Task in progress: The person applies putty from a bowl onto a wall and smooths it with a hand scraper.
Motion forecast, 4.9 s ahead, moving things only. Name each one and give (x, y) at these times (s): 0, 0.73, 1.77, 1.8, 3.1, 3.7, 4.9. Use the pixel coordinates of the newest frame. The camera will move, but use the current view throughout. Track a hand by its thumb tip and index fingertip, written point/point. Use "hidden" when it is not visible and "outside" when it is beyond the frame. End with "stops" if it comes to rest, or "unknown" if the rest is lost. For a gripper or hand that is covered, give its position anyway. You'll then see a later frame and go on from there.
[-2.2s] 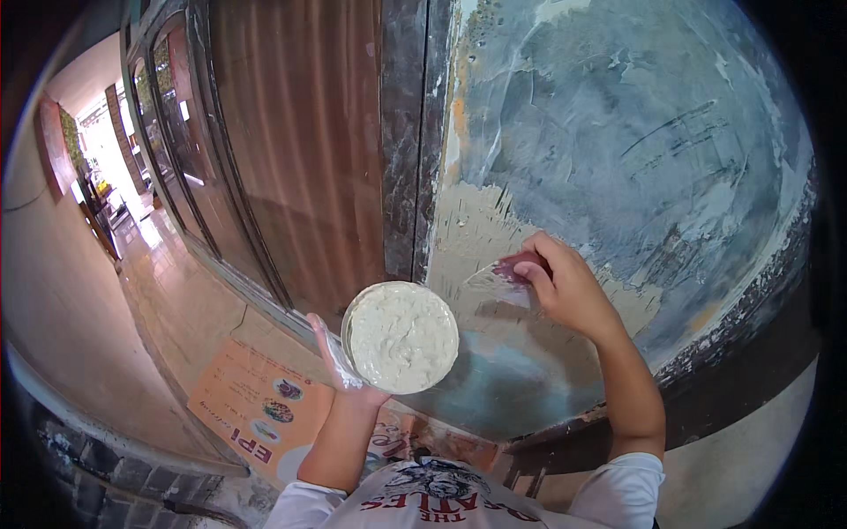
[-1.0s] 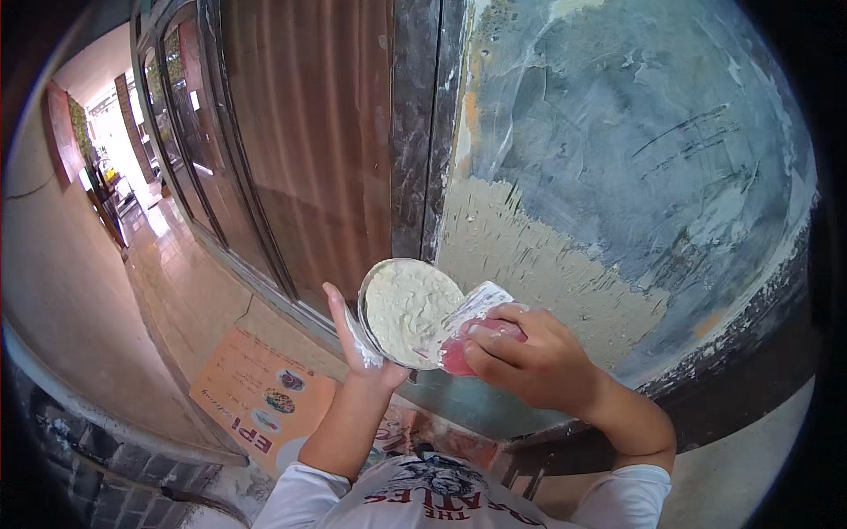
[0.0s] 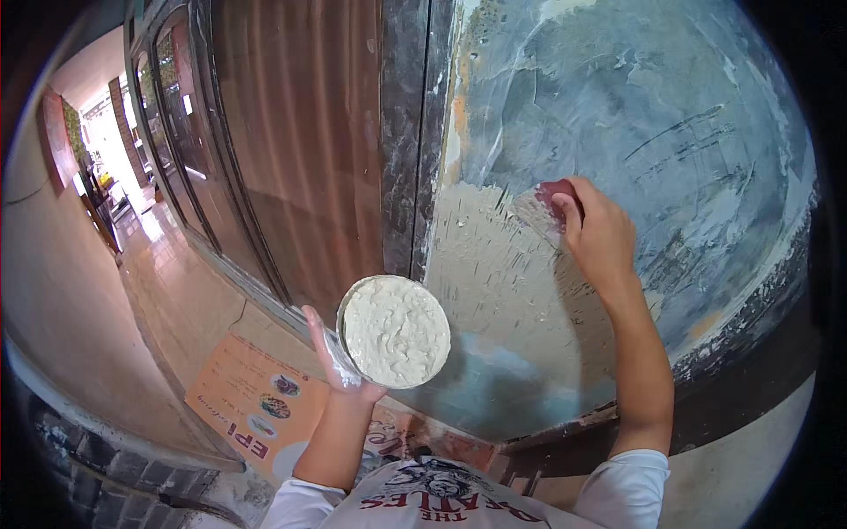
round bowl of white putty: hidden hidden (384, 329) (383, 329) (377, 336) (365, 347) (384, 359)
red hand scraper: (547, 209) (539, 214) (541, 211) (538, 216) (542, 213) (549, 206) (499, 391)
right hand: (564, 195)/(569, 186) (555, 200)/(562, 191) (558, 194)/(563, 186) (556, 199)/(560, 191) (558, 199)/(564, 194) (571, 183)/(575, 177) (515, 374)/(503, 366)

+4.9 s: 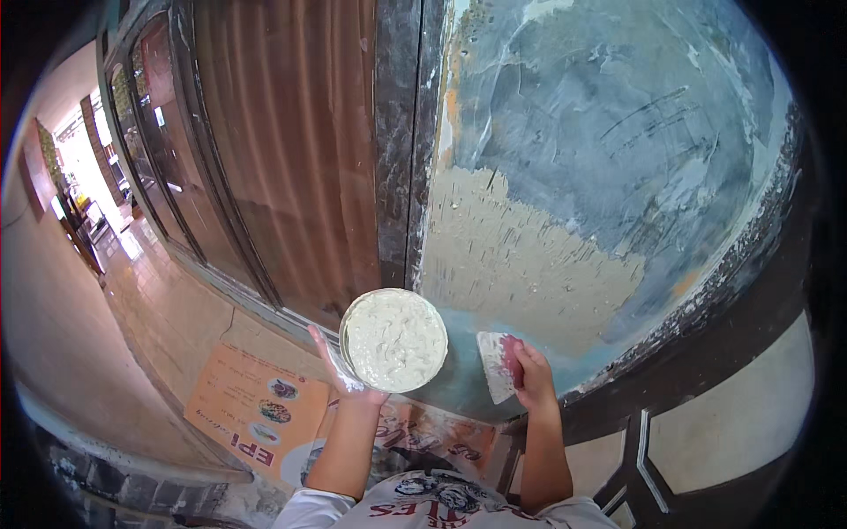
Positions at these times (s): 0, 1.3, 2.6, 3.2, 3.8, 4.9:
round bowl of white putty: (393, 340) (450, 344) (433, 341) (399, 341) (396, 336) (389, 340)
red hand scraper: (502, 364) (518, 360) (533, 324) (548, 198) (550, 186) (548, 185)
left hand: (306, 332)/(370, 302) (373, 330)/(440, 305) (352, 337)/(411, 306) (326, 339)/(376, 309) (323, 331)/(374, 304) (316, 334)/(367, 307)
right hand: (515, 345)/(503, 339) (531, 394)/(516, 384) (547, 324)/(548, 320) (563, 185)/(565, 175) (564, 174)/(565, 168) (564, 169)/(565, 158)

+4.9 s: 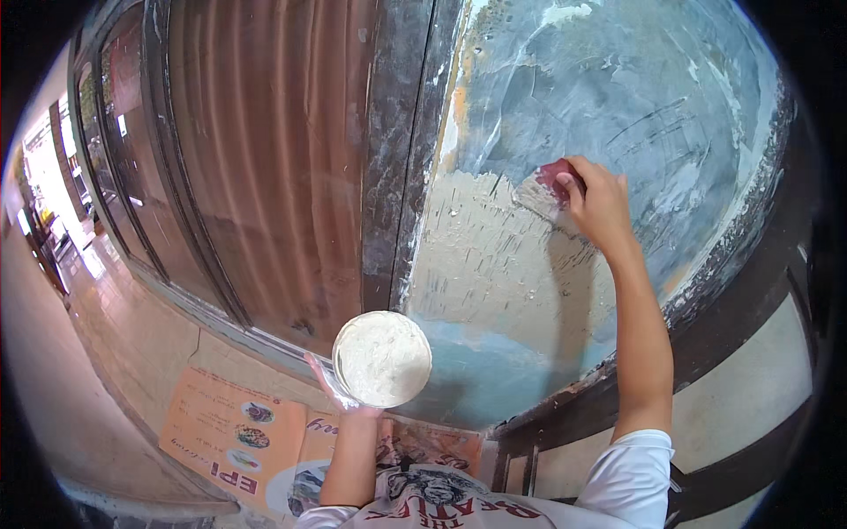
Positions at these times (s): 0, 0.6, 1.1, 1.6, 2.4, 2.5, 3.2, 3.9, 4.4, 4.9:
round bowl of white putty: (383, 360) (379, 361) (386, 362) (394, 364) (392, 364) (392, 364) (398, 361) (405, 358) (405, 359) (395, 352)
red hand scraper: (549, 190) (553, 198) (553, 187) (549, 184) (551, 187) (552, 193) (544, 177) (473, 287) (494, 328) (521, 300)
right hand: (565, 174)/(566, 162) (570, 179)/(570, 169) (571, 172)/(571, 165) (569, 169)/(570, 163) (571, 170)/(572, 166) (568, 176)/(570, 172) (563, 162)/(567, 159) (512, 300)/(508, 290) (516, 354)/(513, 363) (544, 318)/(532, 319)

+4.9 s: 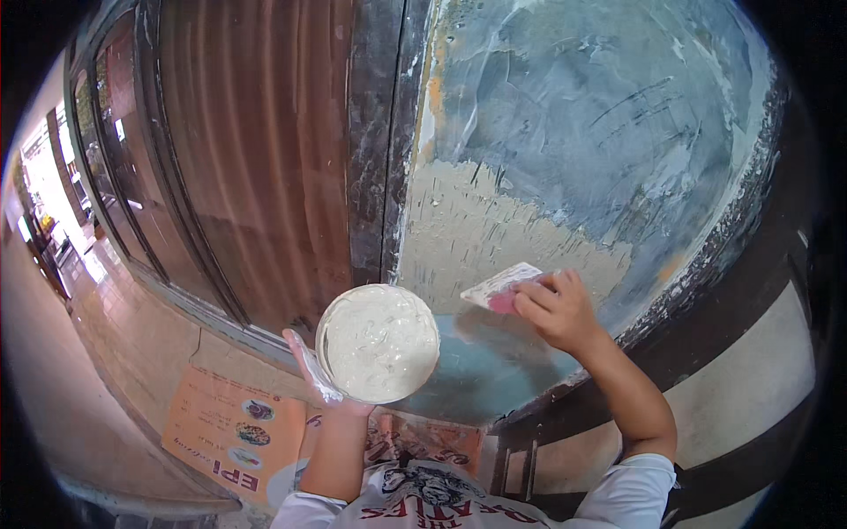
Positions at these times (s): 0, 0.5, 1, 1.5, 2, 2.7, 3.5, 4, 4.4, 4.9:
round bowl of white putty: (379, 344) (391, 324) (388, 321) (391, 321) (393, 321) (383, 319) (385, 311) (371, 319) (378, 321) (384, 326)
red hand scraper: (504, 290) (440, 316) (414, 346) (424, 331) (440, 307) (538, 185) (537, 179) (530, 184) stops
left hand: (283, 339)/(349, 302) (299, 298)/(375, 274) (302, 295)/(378, 273) (303, 295)/(379, 272) (306, 295)/(381, 272) (292, 297)/(363, 269) (296, 290)/(364, 265) (290, 304)/(351, 277) (295, 304)/(358, 277) (298, 311)/(364, 283)
right hand: (529, 307)/(516, 308) (490, 305)/(464, 304) (454, 332)/(433, 331) (469, 320)/(443, 318) (489, 299)/(461, 293) (559, 170)/(561, 158) (556, 159)/(557, 148) (549, 166)/(550, 158) stops

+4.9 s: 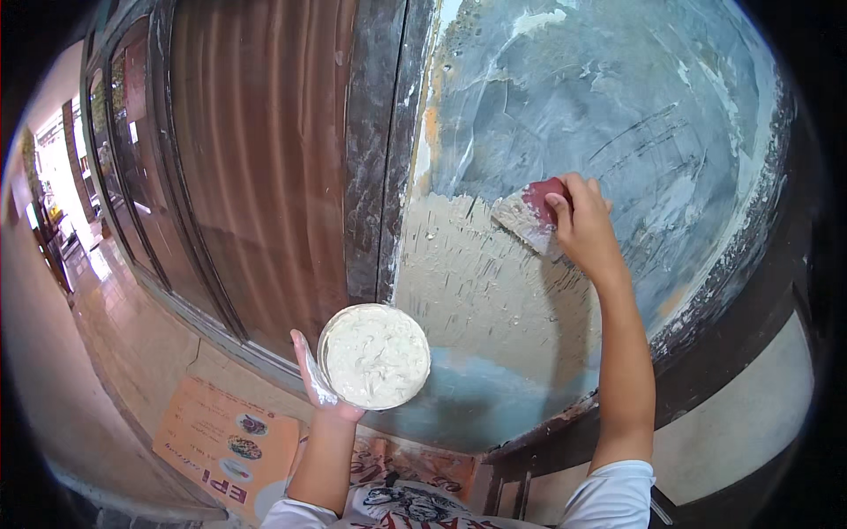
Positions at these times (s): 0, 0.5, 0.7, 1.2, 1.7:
left hand: (290, 335)/(357, 312) (287, 338)/(355, 313) (286, 337)/(353, 312) (280, 337)/(344, 312) (277, 339)/(339, 314)

